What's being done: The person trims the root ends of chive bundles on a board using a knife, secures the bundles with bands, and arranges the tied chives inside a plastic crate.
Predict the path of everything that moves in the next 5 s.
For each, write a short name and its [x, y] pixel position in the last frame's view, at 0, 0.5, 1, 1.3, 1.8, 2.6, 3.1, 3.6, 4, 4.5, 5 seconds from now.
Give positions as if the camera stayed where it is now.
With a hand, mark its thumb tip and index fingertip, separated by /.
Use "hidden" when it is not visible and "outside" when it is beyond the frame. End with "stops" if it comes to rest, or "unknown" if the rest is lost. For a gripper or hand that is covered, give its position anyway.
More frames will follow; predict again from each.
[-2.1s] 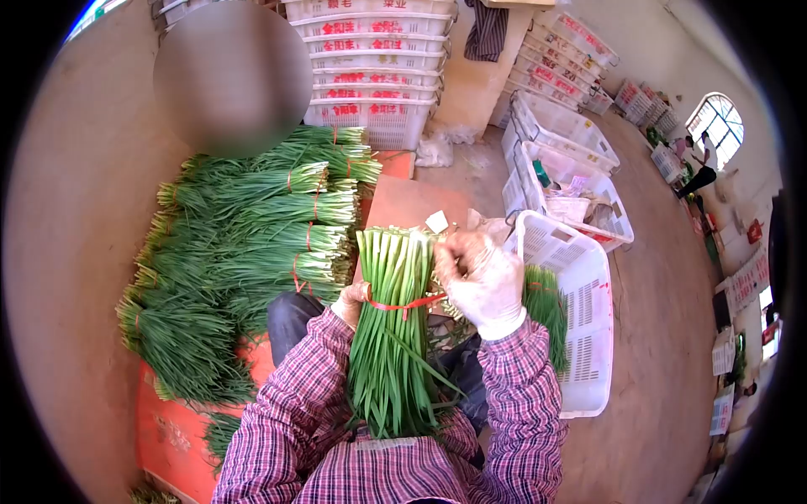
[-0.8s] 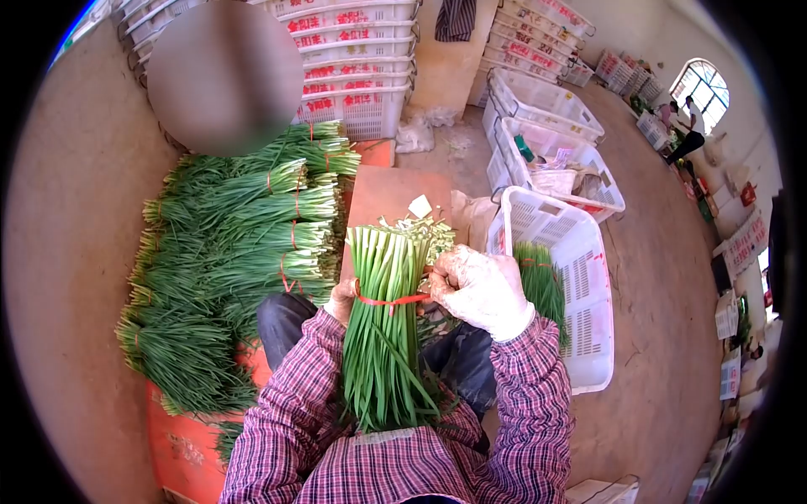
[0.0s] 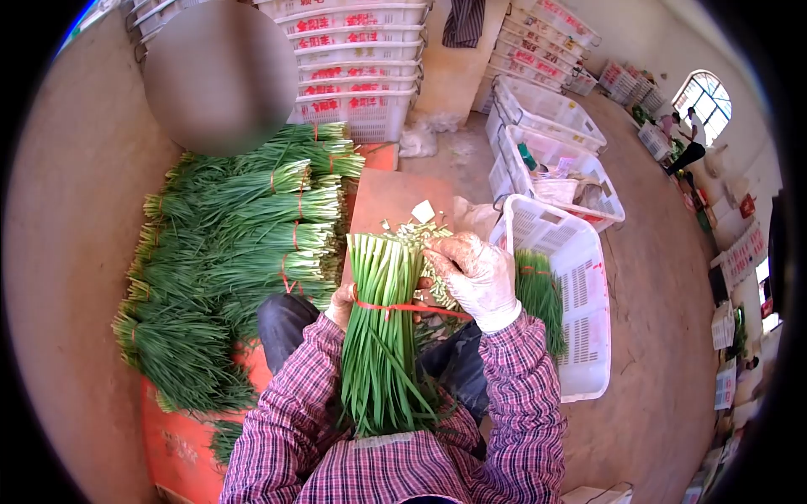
chive bundle tied with red band: [383, 330] [377, 326] [386, 274] [429, 255] [448, 290] [464, 282] [462, 281] [468, 281] [474, 282] [506, 284] [533, 283]
left hand: [355, 290]/[414, 263] [348, 282]/[395, 256] [386, 238]/[388, 202] [462, 257]/[420, 180] [429, 317]/[432, 280] [411, 326]/[409, 308] [438, 343]/[433, 335] [426, 350]/[424, 349] [393, 358]/[393, 356] [334, 340]/[330, 339] [375, 371]/[379, 374]
right hand: [433, 257]/[435, 247] [448, 292]/[452, 287] [439, 292]/[451, 255] [407, 290]/[451, 239] [486, 268]/[475, 244] [488, 247]/[502, 231] [494, 251]/[506, 238] [502, 252]/[512, 238] [515, 254]/[521, 240] [555, 258]/[560, 239] [591, 289]/[581, 253]

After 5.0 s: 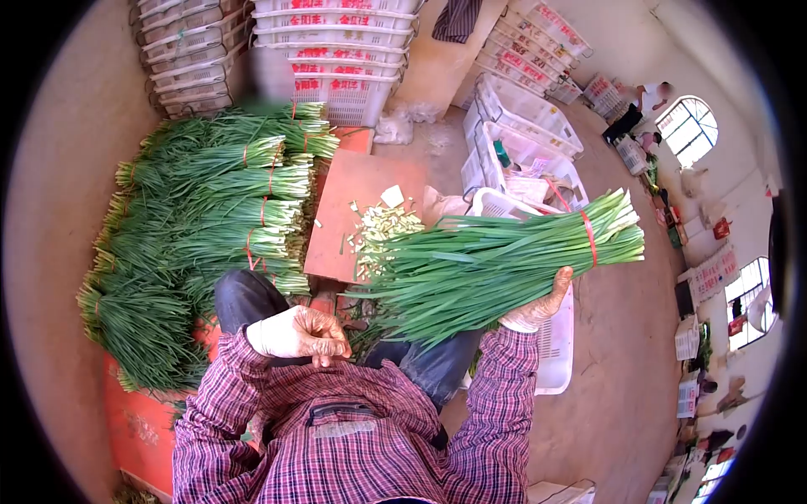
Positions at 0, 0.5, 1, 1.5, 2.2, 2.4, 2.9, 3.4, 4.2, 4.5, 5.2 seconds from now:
chive bundle tied with red band: [507, 262] [482, 270] [452, 264] [433, 281] [416, 290] [420, 288] [397, 256] [357, 278] [368, 258] [362, 266] [368, 257]
left hand: [339, 347]/[343, 351] [357, 267]/[369, 250] [464, 254]/[463, 175] [459, 213]/[467, 194] [402, 97]/[400, 96] [356, 137]/[352, 137] [414, 282]/[386, 221] [333, 250]/[348, 221] [339, 244]/[343, 225] [330, 236]/[341, 231] [336, 229]/[348, 227]
right hand: [568, 270]/[557, 236] [535, 282]/[517, 240] [458, 283]/[472, 232] [444, 293]/[462, 241] [432, 301]/[442, 254] [434, 297]/[446, 254] [377, 272]/[420, 234] [401, 293]/[421, 261] [405, 264]/[418, 236] [403, 262]/[413, 235] [417, 231]/[407, 216]

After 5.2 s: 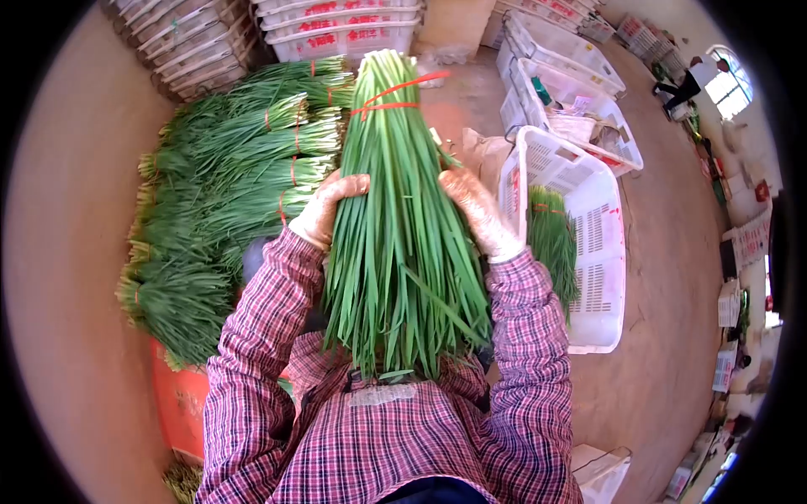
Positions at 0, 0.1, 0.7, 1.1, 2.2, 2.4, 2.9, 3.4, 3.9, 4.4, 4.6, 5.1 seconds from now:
chive bundle tied with red band: [397, 208] [396, 188] [548, 129] [617, 242] [576, 237] [573, 238] [563, 237] [558, 243] [561, 237] [559, 238] [557, 238] [563, 248]
left hand: [359, 181]/[373, 178] [364, 172]/[375, 163] [562, 181]/[531, 124] [558, 209]/[555, 187] [548, 206]/[547, 200] stops
right hand: [446, 176]/[437, 160] [427, 184]/[429, 153] [535, 163]/[562, 130] [618, 239]/[633, 236] [562, 226]/[584, 224] [557, 225]/[582, 224] [560, 219]/[579, 222] [562, 223]/[556, 230] [566, 215]/[577, 213] [564, 217]/[571, 210] [560, 219]/[564, 209] [561, 238]/[571, 232]

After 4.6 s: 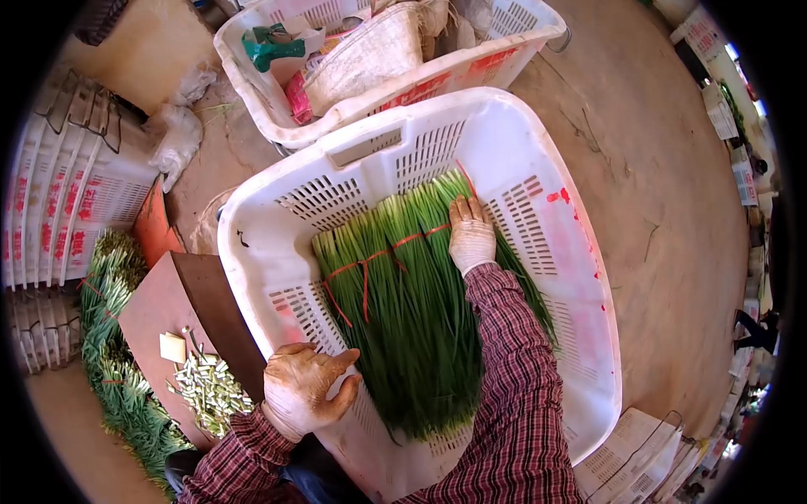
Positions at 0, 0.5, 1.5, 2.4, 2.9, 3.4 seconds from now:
chive bundle tied with red band: [469, 258] [485, 272] [497, 287] stops
left hand: [354, 378]/[353, 355] [347, 374]/[348, 358] [344, 372]/[348, 360] [253, 436]/[259, 421] [210, 470]/[211, 451] [257, 482]/[258, 464]
right hand: [457, 224]/[456, 201] [472, 266]/[486, 240] [449, 331]/[478, 311] [472, 414]/[474, 409] [545, 361]/[552, 356] [543, 361]/[548, 358]

